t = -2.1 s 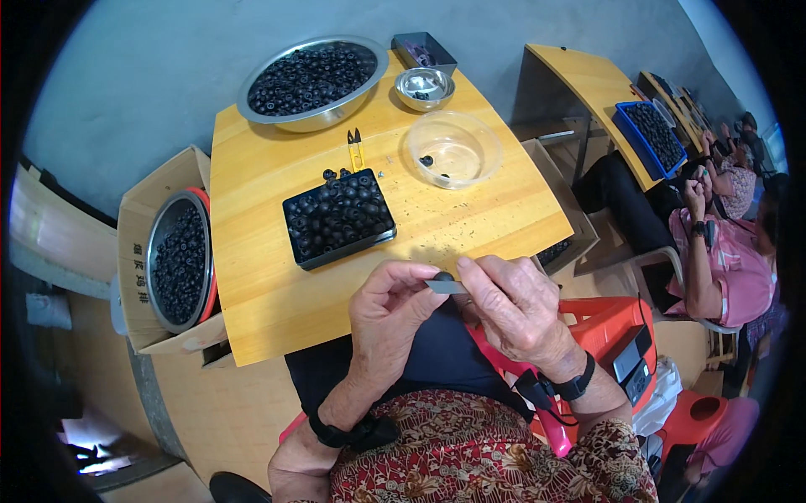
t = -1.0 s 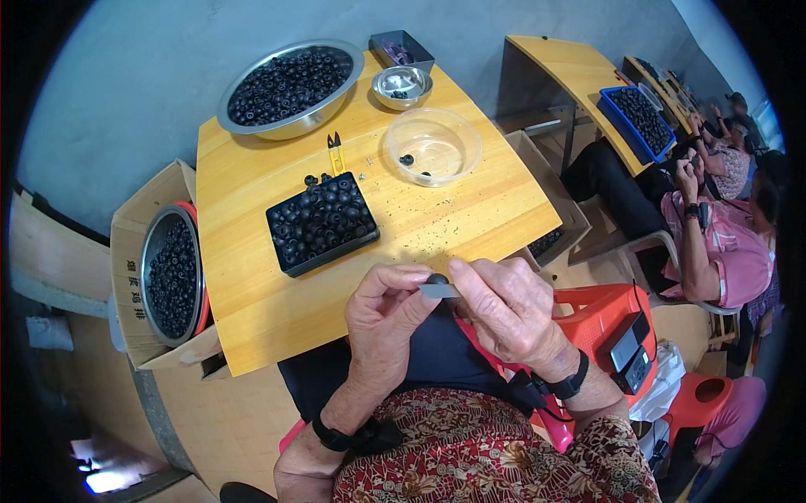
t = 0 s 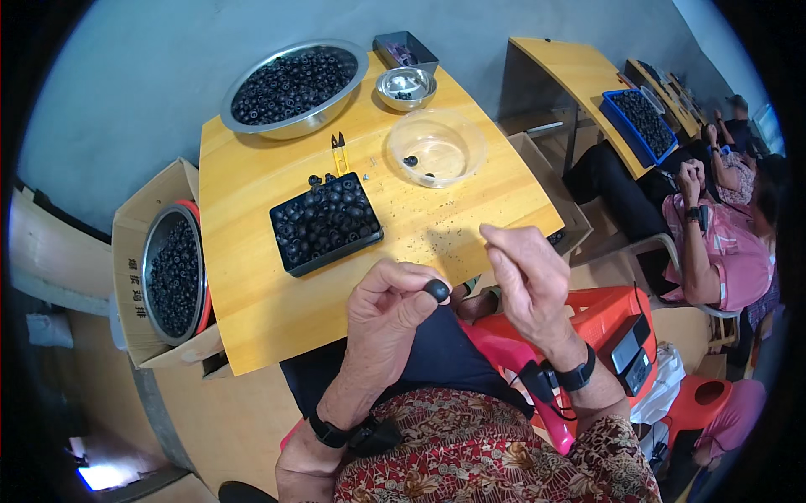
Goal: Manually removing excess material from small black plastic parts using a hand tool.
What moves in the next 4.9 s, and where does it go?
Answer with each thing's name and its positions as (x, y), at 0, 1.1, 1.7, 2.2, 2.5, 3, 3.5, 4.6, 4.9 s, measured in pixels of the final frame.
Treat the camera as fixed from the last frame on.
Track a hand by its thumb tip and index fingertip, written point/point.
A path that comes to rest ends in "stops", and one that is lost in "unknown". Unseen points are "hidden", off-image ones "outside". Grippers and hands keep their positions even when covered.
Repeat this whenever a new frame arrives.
blue-handled trimming knife: hidden (483, 285) (479, 286) (483, 283) (477, 286) (471, 286) (458, 280) (452, 292) (452, 294)
small black plastic cap: (436, 290) (448, 285) (445, 286) (448, 283) (452, 278) (453, 274) (441, 271) (429, 269) (430, 269)
left hand: (432, 304)/(419, 286) (436, 295)/(428, 280) (430, 288)/(438, 272) (439, 293)/(444, 273) (443, 291)/(442, 270) (449, 293)/(441, 269) (441, 284)/(433, 264) (429, 283)/(422, 264) (429, 281)/(426, 265)
right hand: (494, 258)/(491, 232) (458, 302)/(457, 271) (458, 299)/(448, 269) (466, 301)/(461, 270) (482, 293)/(487, 278) (480, 292)/(479, 276) (469, 293)/(466, 272) (455, 294)/(443, 265) (455, 294)/(445, 267)

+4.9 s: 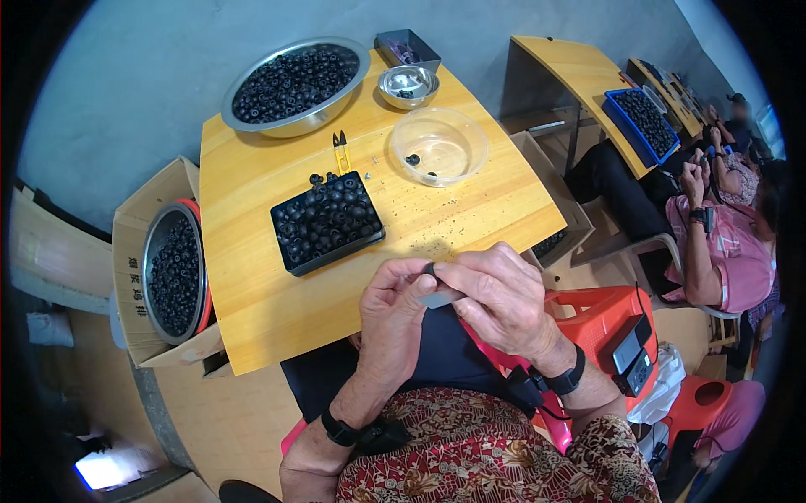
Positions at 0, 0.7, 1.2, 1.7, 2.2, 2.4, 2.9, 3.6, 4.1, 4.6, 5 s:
blue-handled trimming knife: (453, 296) (478, 270) (474, 268) (464, 280) (476, 169) (480, 154) (467, 192) (449, 251) (456, 276) (459, 291) (487, 282)
small black plastic cap: (431, 270) (438, 273) (440, 273) (438, 273) (453, 158) (448, 153) (444, 141) stops
small black plastic cap: hidden hidden hidden hidden hidden hidden (328, 197) (416, 256) (426, 270) stops
left hand: (430, 282)/(426, 266) (424, 275)/(427, 266) (423, 273)/(432, 270) (428, 284)/(430, 270) (346, 209)/(347, 203) (315, 201)/(312, 188) (325, 205)/(323, 195) (418, 271)/(410, 251) (424, 276)/(418, 258) (424, 281)/(429, 263) (423, 286)/(422, 264)
right hand: (456, 295)/(446, 268) (457, 284)/(450, 262) (456, 285)/(447, 263) (452, 288)/(448, 264) (459, 174)/(461, 158) (463, 152)/(466, 137) (454, 193)/(449, 181) (429, 265)/(425, 248) (446, 287)/(434, 263) (451, 297)/(441, 269) (474, 288)/(481, 276)

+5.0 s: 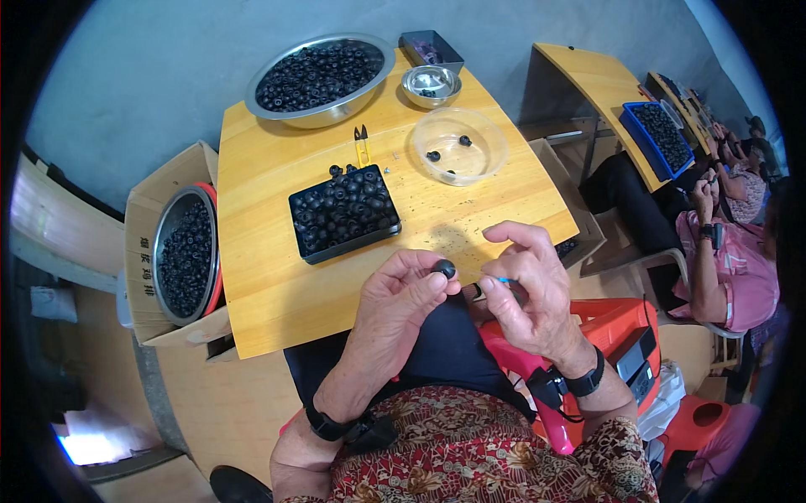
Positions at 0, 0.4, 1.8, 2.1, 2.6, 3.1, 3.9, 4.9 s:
blue-handled trimming knife: (500, 279) (480, 288) (487, 298) (483, 298) (527, 277) (473, 315) (476, 280) (481, 186)
small black plastic cap: (443, 269) (454, 276) (472, 286) (468, 288) (461, 286) (462, 286) (458, 266) (452, 143)
left hand: (436, 279)/(437, 257) (445, 290)/(444, 267) (459, 303)/(458, 281) (456, 306)/(456, 284) (449, 298)/(449, 281) (453, 294)/(449, 278) (441, 280)/(445, 264) (378, 211)/(372, 201)
right hand: (487, 284)/(494, 273) (493, 289)/(490, 270) (499, 306)/(499, 282) (493, 304)/(493, 281) (505, 275)/(512, 254) (479, 307)/(474, 283) (467, 287)/(467, 260) (475, 189)/(470, 175)

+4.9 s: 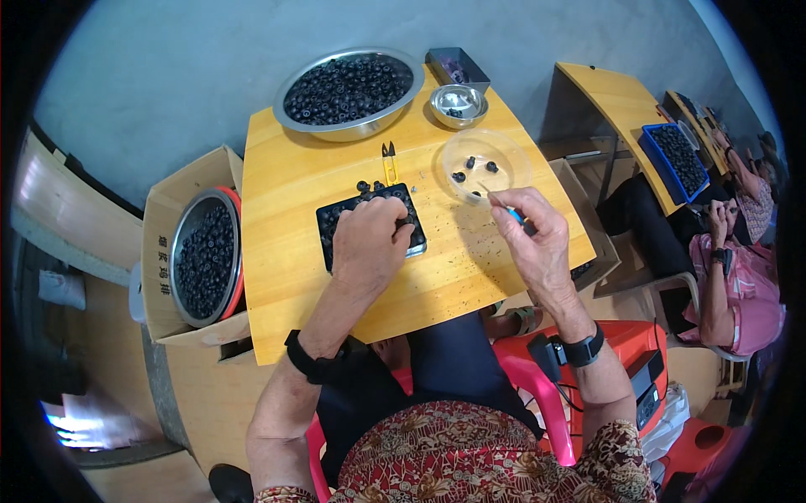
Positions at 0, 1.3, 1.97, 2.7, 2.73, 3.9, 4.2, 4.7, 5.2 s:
blue-handled trimming knife: (508, 210) (508, 332) (520, 309) (510, 322) (510, 322) (502, 345) (499, 328) (530, 211) (520, 196)
small black plastic cap: hidden (486, 307) (487, 308) (495, 310) (495, 311) (491, 314) (488, 309) (510, 198) (501, 173)
left hand: (406, 228)/(401, 218) (483, 321)/(483, 298) (484, 320)/(477, 299) (485, 328)/(484, 308) (485, 327)/(484, 307) (483, 320)/(478, 311) (477, 318)/(474, 306) (397, 217)/(393, 197) (370, 202)/(370, 190)
right hand: (501, 213)/(498, 199) (502, 327)/(497, 305) (518, 322)/(523, 296) (518, 326)/(524, 319) (518, 327)/(524, 320) (508, 336)/(504, 313) (501, 331)/(500, 302) (509, 213)/(515, 194) (510, 195)/(510, 183)

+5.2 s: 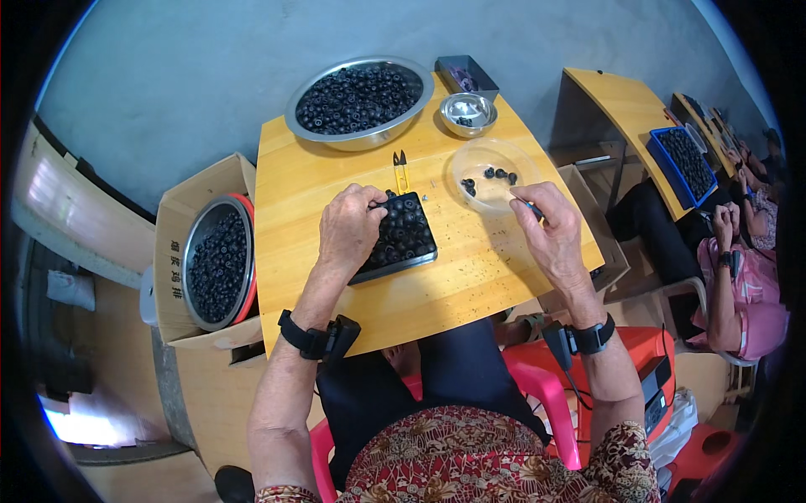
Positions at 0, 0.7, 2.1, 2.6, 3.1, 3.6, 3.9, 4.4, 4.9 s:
blue-handled trimming knife: (529, 205) (508, 287) (519, 337) (534, 320) (517, 323) (515, 324) (512, 304) (532, 329) (506, 333)
small black plastic cap: hidden (487, 286) (496, 311) (493, 306) (502, 312) (504, 317) (513, 351) (498, 317) (495, 314)
left hand: (382, 211)/(381, 199) (471, 285)/(469, 257) (495, 325)/(495, 305) (487, 316)/(491, 301) (491, 325)/(500, 309) (495, 330)/(502, 315) (501, 347)/(505, 335) (486, 329)/(491, 312) (487, 324)/(489, 310)
right hand: (519, 204)/(519, 192) (485, 301)/(485, 268) (510, 334)/(507, 310) (524, 324)/(532, 308) (529, 331)/(528, 312) (527, 334)/(525, 311) (527, 320)/(525, 299) (514, 334)/(525, 306) (507, 335)/(508, 311)

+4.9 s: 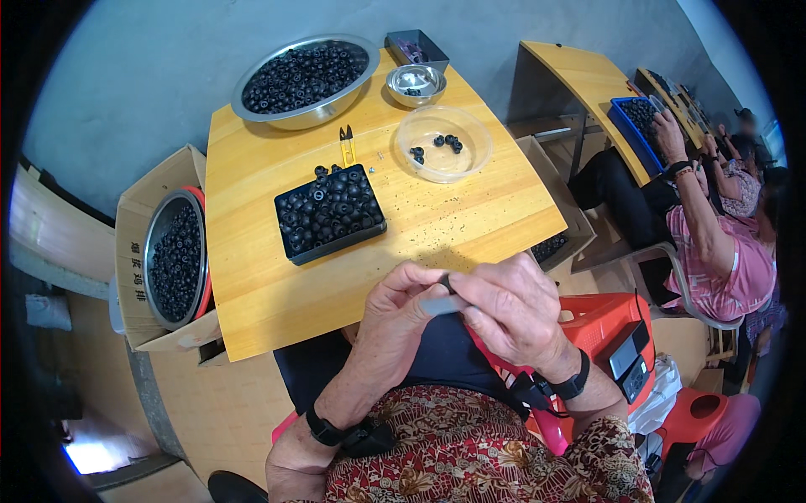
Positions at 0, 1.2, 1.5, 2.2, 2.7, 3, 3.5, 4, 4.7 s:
blue-handled trimming knife: (461, 302) (490, 284) (482, 285) (473, 293) (506, 276) (470, 298) (460, 278) (480, 153) (456, 221)
small black plastic cap: (447, 282) (457, 284) (450, 282) (449, 283) (448, 286) (448, 281) (446, 266) (468, 141) (429, 148)
left hand: (440, 294)/(441, 278) (454, 300)/(449, 286) (448, 295)/(445, 278) (446, 295)/(444, 278) (445, 304)/(447, 283) (442, 297)/(443, 275) (436, 275)/(441, 258) (322, 203)/(321, 185) (363, 217)/(366, 206)
right hand: (464, 304)/(459, 277) (471, 297)/(467, 276) (480, 293)/(483, 268) (483, 295)/(476, 266) (489, 279)/(489, 250) (468, 299)/(460, 271) (456, 285)/(451, 253) (466, 154)/(475, 141) (445, 227)/(440, 207)

